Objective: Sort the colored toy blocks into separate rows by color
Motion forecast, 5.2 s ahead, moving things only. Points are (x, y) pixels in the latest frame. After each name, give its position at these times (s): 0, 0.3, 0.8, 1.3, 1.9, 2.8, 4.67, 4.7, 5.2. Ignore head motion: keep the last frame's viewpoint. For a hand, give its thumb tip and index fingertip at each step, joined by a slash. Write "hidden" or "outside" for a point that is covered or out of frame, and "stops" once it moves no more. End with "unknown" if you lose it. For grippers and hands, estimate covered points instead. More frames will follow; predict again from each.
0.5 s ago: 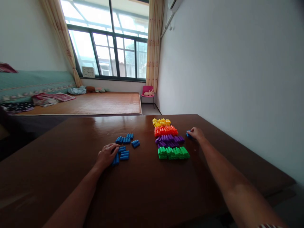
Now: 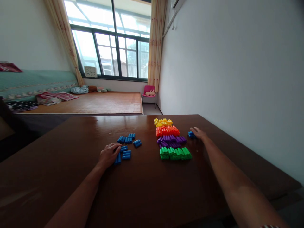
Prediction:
left hand: (120, 147)/(122, 147) (120, 147)/(122, 147) (120, 147)/(122, 147) (120, 148)/(122, 147) (120, 147)/(122, 147) (120, 148)/(123, 148) (117, 146)/(121, 144) (117, 146)/(120, 144) (111, 144)/(116, 141)

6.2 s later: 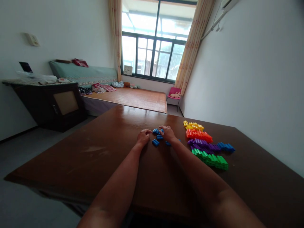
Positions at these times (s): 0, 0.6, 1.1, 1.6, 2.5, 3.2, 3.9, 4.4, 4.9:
blue toy block: (161, 131) (194, 128) (230, 153) (227, 152) stops
blue toy block: (168, 143) (168, 143) (168, 143) (168, 143) (219, 137) (235, 155) stops
blue toy block: hidden (169, 142) (169, 142) (169, 142) (169, 142) (169, 142) (169, 143) (241, 152) (232, 152)
right hand: (160, 132)/(160, 128) (194, 131)/(193, 125) (230, 157)/(228, 151) (228, 147)/(225, 142) (216, 141)/(218, 136) (244, 153)/(242, 151) (173, 146)/(167, 142) (238, 149)/(242, 149) (238, 152)/(238, 152)

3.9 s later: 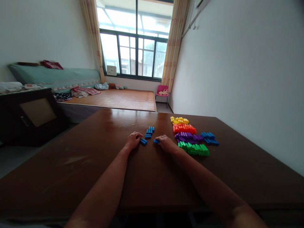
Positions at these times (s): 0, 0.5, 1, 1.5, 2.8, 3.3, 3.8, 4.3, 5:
blue toy block: (156, 141) (219, 138) (213, 139) hidden hidden hidden hidden hidden hidden
joined blue toy blocks: (150, 130) (150, 130) (150, 130) (150, 130) (158, 134) (160, 131) (156, 129) (201, 123) (209, 137)
blue toy block: hidden hidden hidden hidden hidden (160, 138) (154, 139) stops
right hand: (160, 143)/(154, 140) (217, 137)/(220, 136) (217, 139)/(217, 139) (210, 134)/(209, 130) (158, 134)/(159, 132) (158, 134)/(160, 129) (154, 130)/(157, 127) (202, 125)/(204, 124) (215, 136)/(216, 138)

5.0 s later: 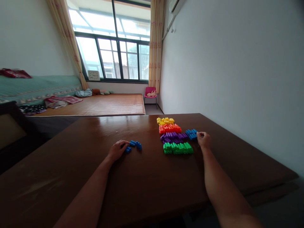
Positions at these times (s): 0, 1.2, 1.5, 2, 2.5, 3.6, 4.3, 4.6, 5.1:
blue toy block: (139, 146) (146, 150) (164, 132) (202, 133) (195, 130) stops
blue toy block: (133, 143) (133, 143) (133, 143) (133, 143) (133, 143) (137, 146) (182, 125) (200, 136) (199, 136)
right hand: (199, 133)/(200, 134) (144, 155)/(143, 148) (163, 135)/(163, 131) (199, 130)/(202, 131) (194, 127)/(196, 129) (139, 147)/(135, 146) (180, 128)/(180, 124) (200, 136)/(202, 134) (203, 134)/(200, 134)

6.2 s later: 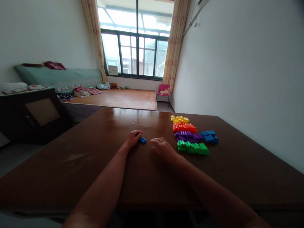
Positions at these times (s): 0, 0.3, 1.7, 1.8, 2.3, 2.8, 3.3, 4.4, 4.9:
blue toy block: (143, 140) (142, 142) (205, 143) (205, 143) (206, 143) (212, 144) stops
left hand: (141, 134)/(143, 134) (141, 134)/(143, 134) (143, 135)/(142, 134) (143, 135)/(142, 135) (142, 135)/(142, 134) (143, 134)/(142, 134) (143, 136)/(143, 135) (145, 149)/(145, 146) (147, 151)/(145, 147)
right hand: (155, 145)/(151, 141) (144, 145)/(140, 140) unknown

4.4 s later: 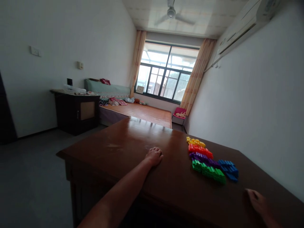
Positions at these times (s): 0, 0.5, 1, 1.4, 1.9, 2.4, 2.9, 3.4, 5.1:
green toy blocks: (209, 172) (209, 172) (209, 172) (209, 172) (203, 170) (180, 163) (163, 153) (160, 155) (160, 155)
purple toy blocks: (204, 160) (204, 160) (204, 160) (204, 160) (188, 153) (165, 142) (160, 135) (155, 136) (155, 136)
orange toy blocks: (200, 151) (200, 151) (200, 151) (200, 151) (200, 151) (200, 151) (200, 151) (200, 151) (172, 148)
yellow toy blocks: (196, 142) (196, 142) (196, 142) (196, 142) (196, 142) (196, 142) (196, 142) (196, 142) (168, 139)
small group of blue blocks: (224, 164) (224, 164) (224, 164) (224, 164) (207, 159) (176, 147) (157, 139) (154, 137) (154, 137)
left hand: (163, 155)/(162, 154) (165, 158)/(163, 154) (169, 156)/(167, 151) (210, 179)/(211, 161) (200, 172)/(203, 164) (169, 156)/(172, 147) (154, 138)/(153, 136) (144, 130)/(145, 132) (145, 132)/(145, 135)

